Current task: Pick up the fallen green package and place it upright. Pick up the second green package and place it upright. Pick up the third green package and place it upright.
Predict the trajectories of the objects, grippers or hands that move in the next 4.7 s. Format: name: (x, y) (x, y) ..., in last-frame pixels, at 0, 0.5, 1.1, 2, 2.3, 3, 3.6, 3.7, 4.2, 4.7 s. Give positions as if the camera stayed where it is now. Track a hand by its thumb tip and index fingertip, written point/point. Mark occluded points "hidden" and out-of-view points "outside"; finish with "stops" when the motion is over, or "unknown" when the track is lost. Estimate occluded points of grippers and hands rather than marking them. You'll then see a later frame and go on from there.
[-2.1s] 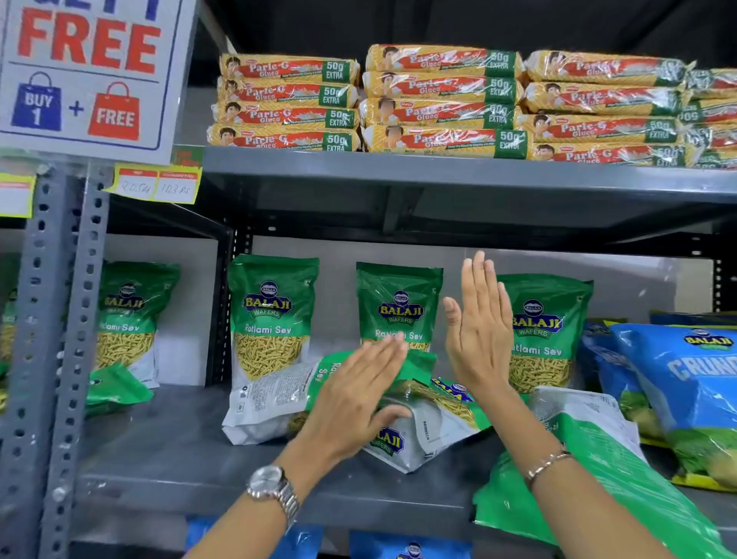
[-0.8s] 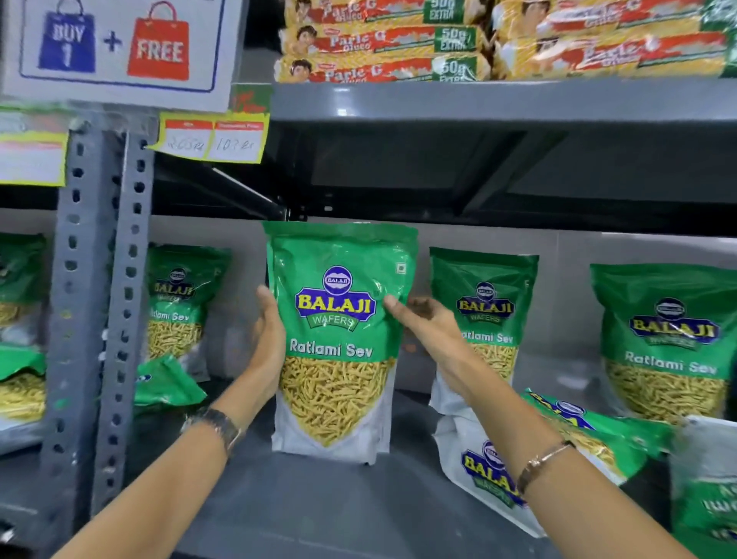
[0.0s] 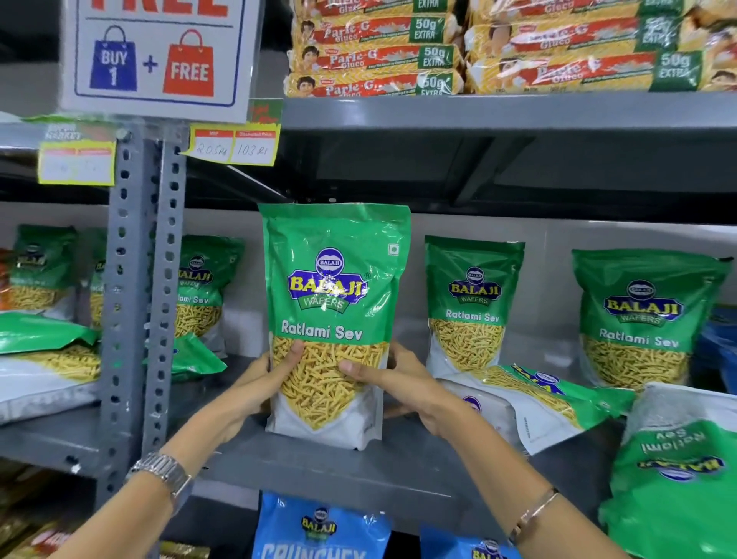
green Balaji Ratlami Sev pouch: (330, 326) (315, 324) stops
green Balaji Ratlami Sev pouch: (530, 406) (530, 406) (517, 401) (501, 334) (503, 334) (501, 333) (500, 341) stops
green Balaji Ratlami Sev pouch: (679, 473) (679, 473) (679, 473) (679, 473) (679, 473) (679, 473) (679, 473) (679, 473) (679, 473) (643, 448)
left hand: (303, 348)/(304, 343) (413, 337)/(382, 301) (469, 384)/(453, 388) (498, 413)/(449, 352) (448, 230)/(444, 247) (492, 337)/(466, 332) (495, 406)/(436, 355) (490, 409)/(437, 358) (478, 400)/(423, 353) (703, 507)/(619, 401)
right hand: (340, 365)/(360, 343) (475, 334)/(527, 310) (509, 383)/(573, 387) (529, 379)/(549, 328) (522, 375)/(540, 348) (513, 401)/(527, 372) (513, 427)/(526, 390) (513, 431)/(530, 394) (604, 459)/(614, 366) outside

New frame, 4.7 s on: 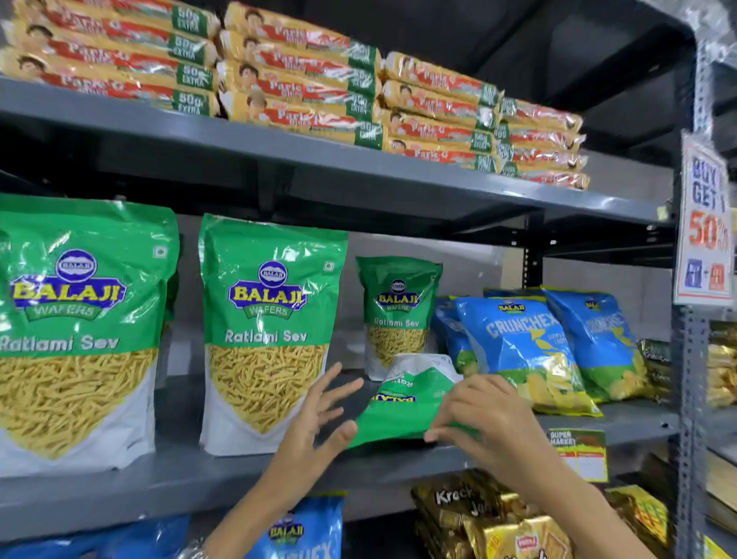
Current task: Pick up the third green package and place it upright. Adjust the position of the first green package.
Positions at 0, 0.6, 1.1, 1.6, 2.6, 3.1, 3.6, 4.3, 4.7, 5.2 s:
green Balaji Ratlami Sev pouch: (71, 337) (71, 337) (71, 337) (71, 337) (71, 337) (71, 337) (71, 337) (71, 337) (71, 337) (99, 335)
green Balaji Ratlami Sev pouch: (267, 334) (267, 334) (267, 334) (267, 334) (267, 334) (267, 334) (267, 334) (294, 334) stops
green Balaji Ratlami Sev pouch: (409, 403) (433, 335) (426, 338) (419, 335) (433, 334) (442, 334) stops
left hand: (365, 421)/(343, 364) (421, 326)/(404, 317) (418, 317)/(395, 316) (419, 332)/(390, 329) (434, 367)/(388, 345) (447, 388)/(402, 361) (280, 392)/(231, 359) (286, 414)/(245, 368) (266, 409)/(214, 354) (78, 422)/outside
right hand: (422, 439)/(438, 437) (439, 244)/(447, 243) (472, 267)/(472, 282) (433, 345)/(427, 339) (443, 380)/(442, 362) (454, 398)/(451, 370) (378, 383)/(406, 345) (303, 413)/(313, 382) (303, 404)/(345, 364) (107, 409)/(137, 382)

